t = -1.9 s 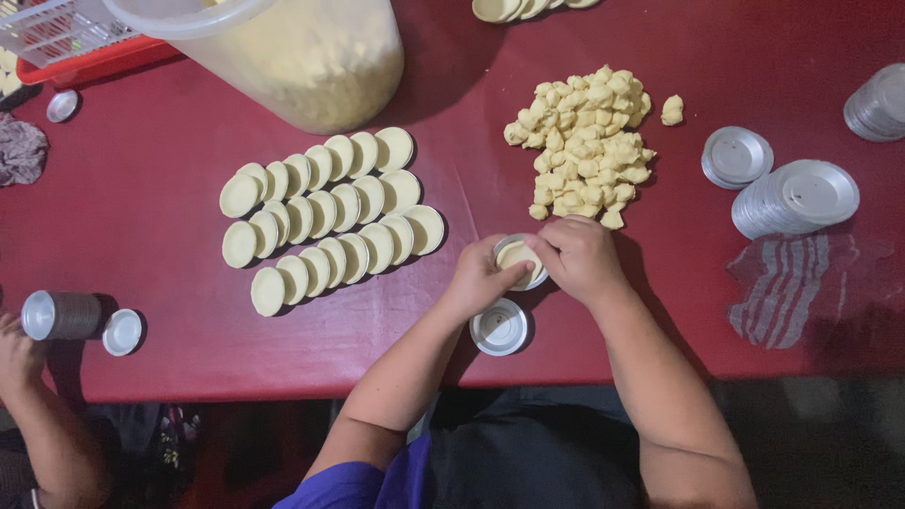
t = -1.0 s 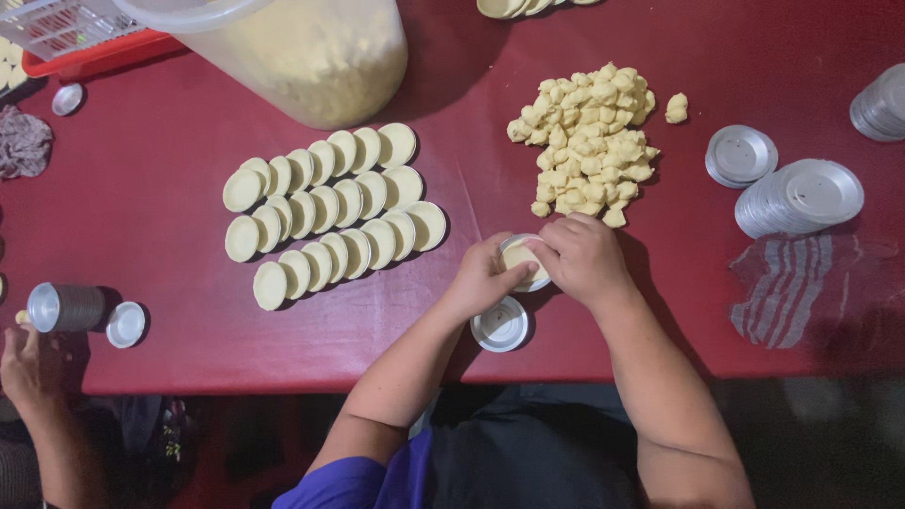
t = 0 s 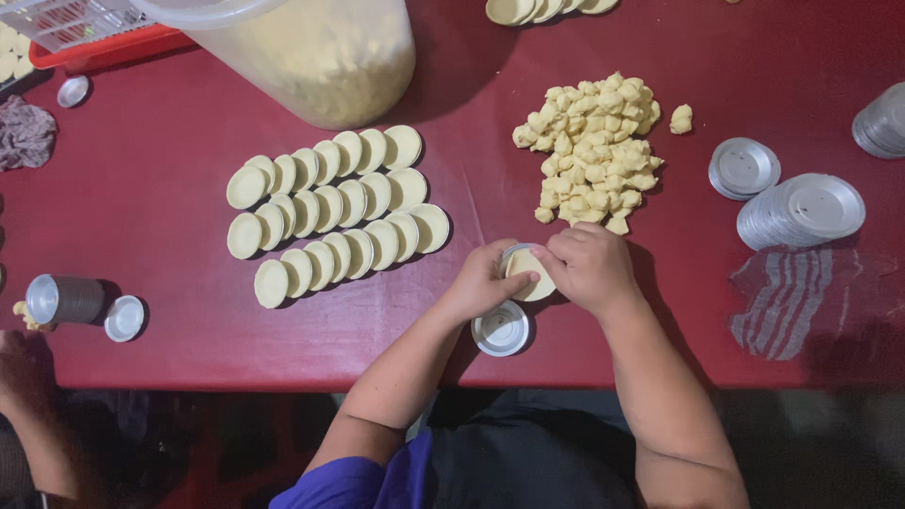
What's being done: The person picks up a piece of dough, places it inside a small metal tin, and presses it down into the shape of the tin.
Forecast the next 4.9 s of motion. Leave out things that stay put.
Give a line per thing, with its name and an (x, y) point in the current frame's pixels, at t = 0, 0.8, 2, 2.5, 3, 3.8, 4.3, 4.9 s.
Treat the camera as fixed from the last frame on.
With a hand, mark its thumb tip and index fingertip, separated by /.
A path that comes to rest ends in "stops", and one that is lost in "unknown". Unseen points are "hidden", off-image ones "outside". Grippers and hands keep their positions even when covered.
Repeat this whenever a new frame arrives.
small metal tin lined with dough: (527, 271) (528, 270) (534, 288) (546, 288) (417, 280) (440, 274) stops
left hand: (532, 278)/(530, 261) (532, 276)/(531, 257) (537, 292)/(534, 277) (553, 291)/(549, 266) (420, 279)/(409, 263) (433, 277)/(429, 269) (448, 293)/(450, 290) (514, 291)/(511, 283)
right hand: (534, 248)/(564, 266) (536, 248)/(567, 264) (526, 268)/(518, 252) (563, 243)/(537, 217) (550, 292)/(557, 271) (504, 292)/(502, 282) (482, 274)/(477, 270) (545, 200)/(549, 206)

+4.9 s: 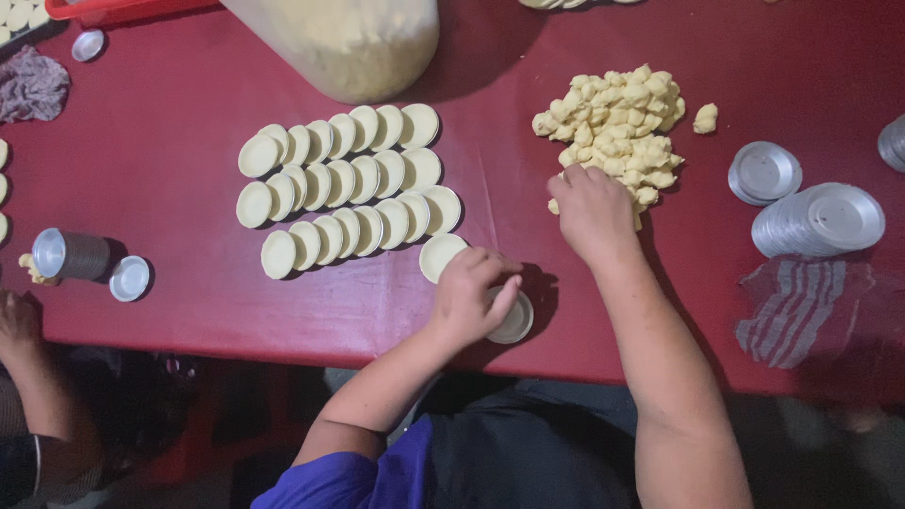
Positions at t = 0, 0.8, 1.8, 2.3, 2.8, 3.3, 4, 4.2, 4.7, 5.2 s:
small metal tin: (509, 317) (509, 317) (509, 317) (504, 314) (539, 251) (548, 213) (544, 235) (542, 238) (537, 251) (540, 257)
piece of dough: hidden (570, 213) (577, 241) (609, 222) (607, 220) (536, 222) (541, 236) (540, 238) (535, 251) (539, 258)
small scrap of dough: (554, 206) (554, 206) (521, 219) (561, 224) stops
left hand: (521, 280)/(519, 272) (509, 256)/(511, 245) (534, 227)/(535, 214) (504, 309)/(516, 285) (519, 242)/(519, 229) (545, 237)/(540, 209) (543, 243)/(537, 215) (528, 232)/(535, 219) (545, 256)/(539, 233) (546, 261)/(543, 244)
right hand: (559, 192)/(562, 198) (559, 213)/(558, 206) (563, 245)/(560, 239) (627, 198)/(599, 205) (625, 195)/(600, 213) (540, 235)/(546, 219) (535, 233)/(554, 243) (554, 220)/(563, 251) (551, 227)/(557, 238) (550, 234)/(569, 252)

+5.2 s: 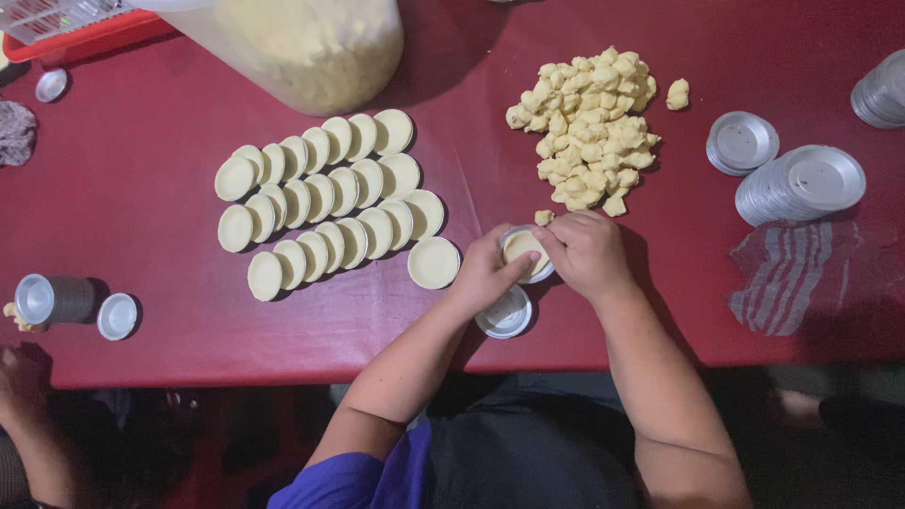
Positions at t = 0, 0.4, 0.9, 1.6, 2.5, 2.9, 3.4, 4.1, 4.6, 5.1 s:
small metal tin: (526, 253) (527, 254) (523, 254) (527, 261) (529, 262) (527, 262) (534, 269) (424, 285) (384, 282) (385, 284)
piece of dough: (526, 253) (527, 254) (523, 254) (527, 263) (529, 263) (527, 264) (534, 269) (424, 285) (384, 282) (385, 284)
piece of dough: hidden hidden hidden hidden hidden hidden hidden hidden (610, 188) (585, 211)
left hand: (533, 256)/(529, 239) (534, 254)/(530, 239) (532, 254)/(527, 238) (533, 266)/(530, 249) (528, 265)/(527, 246) (529, 266)/(526, 249) (531, 274)/(533, 261) (428, 285)/(418, 261) (391, 284)/(368, 269) (388, 273)/(366, 264)
right hand: (534, 228)/(555, 244) (525, 234)/(553, 243) (533, 234)/(556, 247) (532, 240)/(560, 252) (530, 244)/(556, 251) (531, 242)/(563, 254) (527, 251)/(530, 243) (622, 214)/(622, 206) (610, 187)/(612, 184) (553, 236)/(555, 210)

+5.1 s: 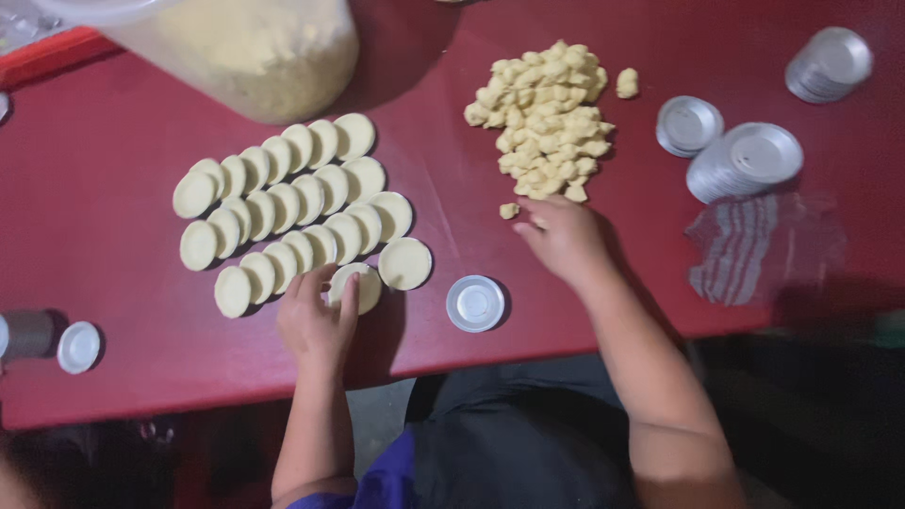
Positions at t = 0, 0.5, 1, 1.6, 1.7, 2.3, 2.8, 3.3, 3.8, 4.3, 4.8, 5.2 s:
small metal tin: (475, 303) (475, 303) (475, 303) (475, 303) (475, 303) (476, 301) (463, 266) (521, 261) (531, 279) (512, 291) (505, 300) (508, 306)
piece of dough: (547, 201) (525, 224) (512, 274) (533, 255) (556, 236) (559, 246) (561, 255) (518, 270) (525, 286) (511, 290) (504, 300) (507, 306)
small scrap of dough: (509, 211) (511, 220) (492, 230) (469, 241) (486, 230) (494, 228) stops
left hand: (356, 277)/(333, 270) (423, 293)/(412, 274) (492, 265)/(490, 248) (482, 242)/(481, 230) (504, 243)/(495, 223) (471, 289)/(472, 272) (450, 271)/(439, 266) (528, 290)/(524, 261) (527, 304)/(532, 267) (509, 284)/(513, 268) (513, 301)/(507, 285) (514, 307)/(505, 297)
right hand: (518, 227)/(518, 202) (509, 228)/(518, 215) (492, 275)/(490, 264) (526, 257)/(523, 252) (538, 239)/(531, 236) (549, 250)/(550, 259) (553, 270)/(571, 238) (521, 285)/(528, 266) (509, 290)/(533, 261) (522, 274)/(542, 304) (519, 278)/(527, 290) (513, 287)/(534, 296)

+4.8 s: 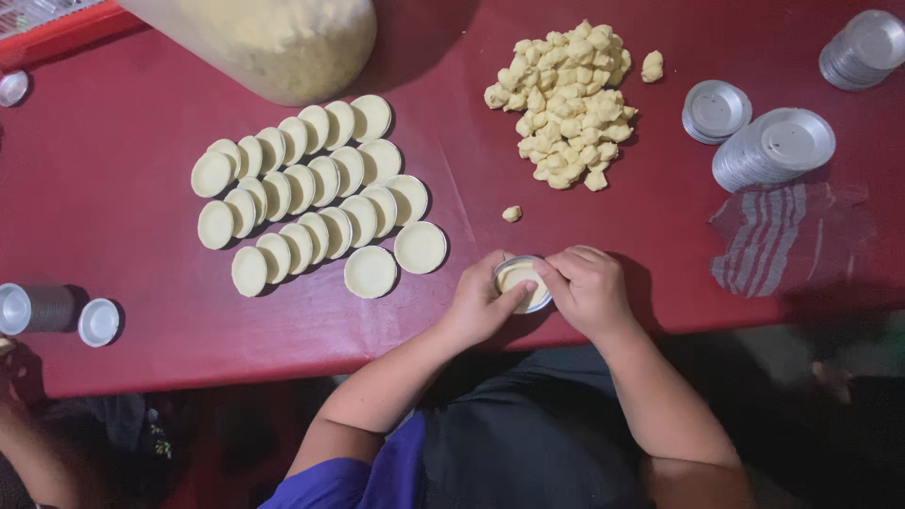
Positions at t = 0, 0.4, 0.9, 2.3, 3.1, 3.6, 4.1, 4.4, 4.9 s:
small metal tin: (523, 284) (526, 290) (527, 294) (534, 303) (534, 304) (535, 311) (535, 320) (488, 311) (349, 285)
piece of dough: (522, 284) (525, 290) (526, 294) (534, 303) (534, 304) (536, 311) (535, 320) (488, 311) (349, 285)
left hand: (531, 286)/(525, 270) (531, 292)/(523, 281) (533, 297)/(526, 282) (537, 305)/(535, 288) (535, 307)/(532, 290) (534, 310)/(530, 298) (539, 320)/(537, 303) (495, 311)/(482, 289) (351, 289)/(322, 276)
right hand: (538, 262)/(546, 274) (532, 270)/(553, 281) (536, 272)/(557, 286) (536, 284)/(570, 296) (539, 283)/(571, 296) (536, 288)/(564, 298) (555, 313)/(530, 266) (643, 278)/(581, 219) (610, 251)/(596, 238)

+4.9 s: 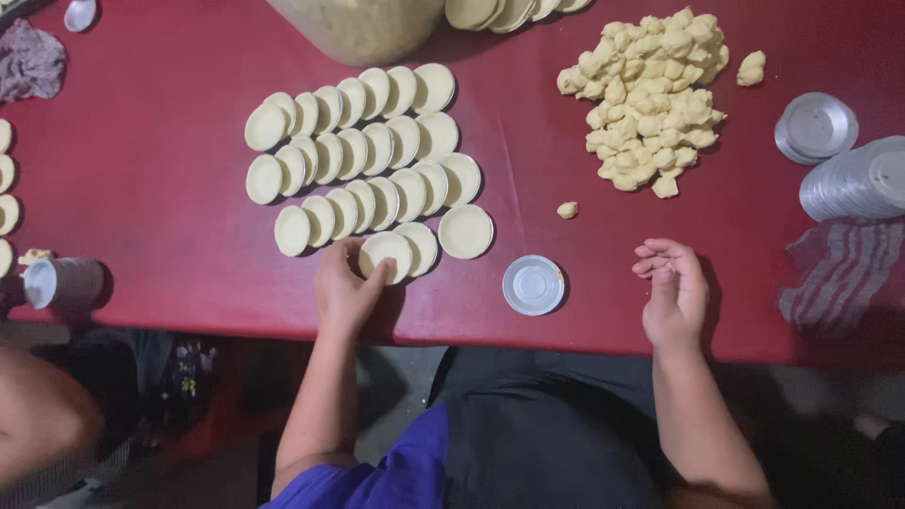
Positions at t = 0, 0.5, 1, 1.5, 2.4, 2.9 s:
small metal tin: (413, 249) (415, 248) (439, 242) stops
small metal tin: (386, 259) (393, 255) (418, 251) stops
small metal tin: (533, 284) (533, 284) (533, 284) (538, 284) (552, 272) (839, 104)
piece of dough: (413, 249) (415, 248) (439, 242) stops
piece of dough: (386, 259) (393, 255) (418, 251) stops
left hand: (388, 264)/(361, 246) (431, 270)/(419, 246) (472, 272)/(449, 234) (537, 309)/(521, 313) (530, 259)/(530, 248) (543, 297)/(535, 269)
right hand: (667, 264)/(651, 247) (654, 265)/(642, 256) (629, 259)/(643, 247) (672, 182)/(677, 178) (567, 273)/(576, 234) (881, 90)/(879, 79)

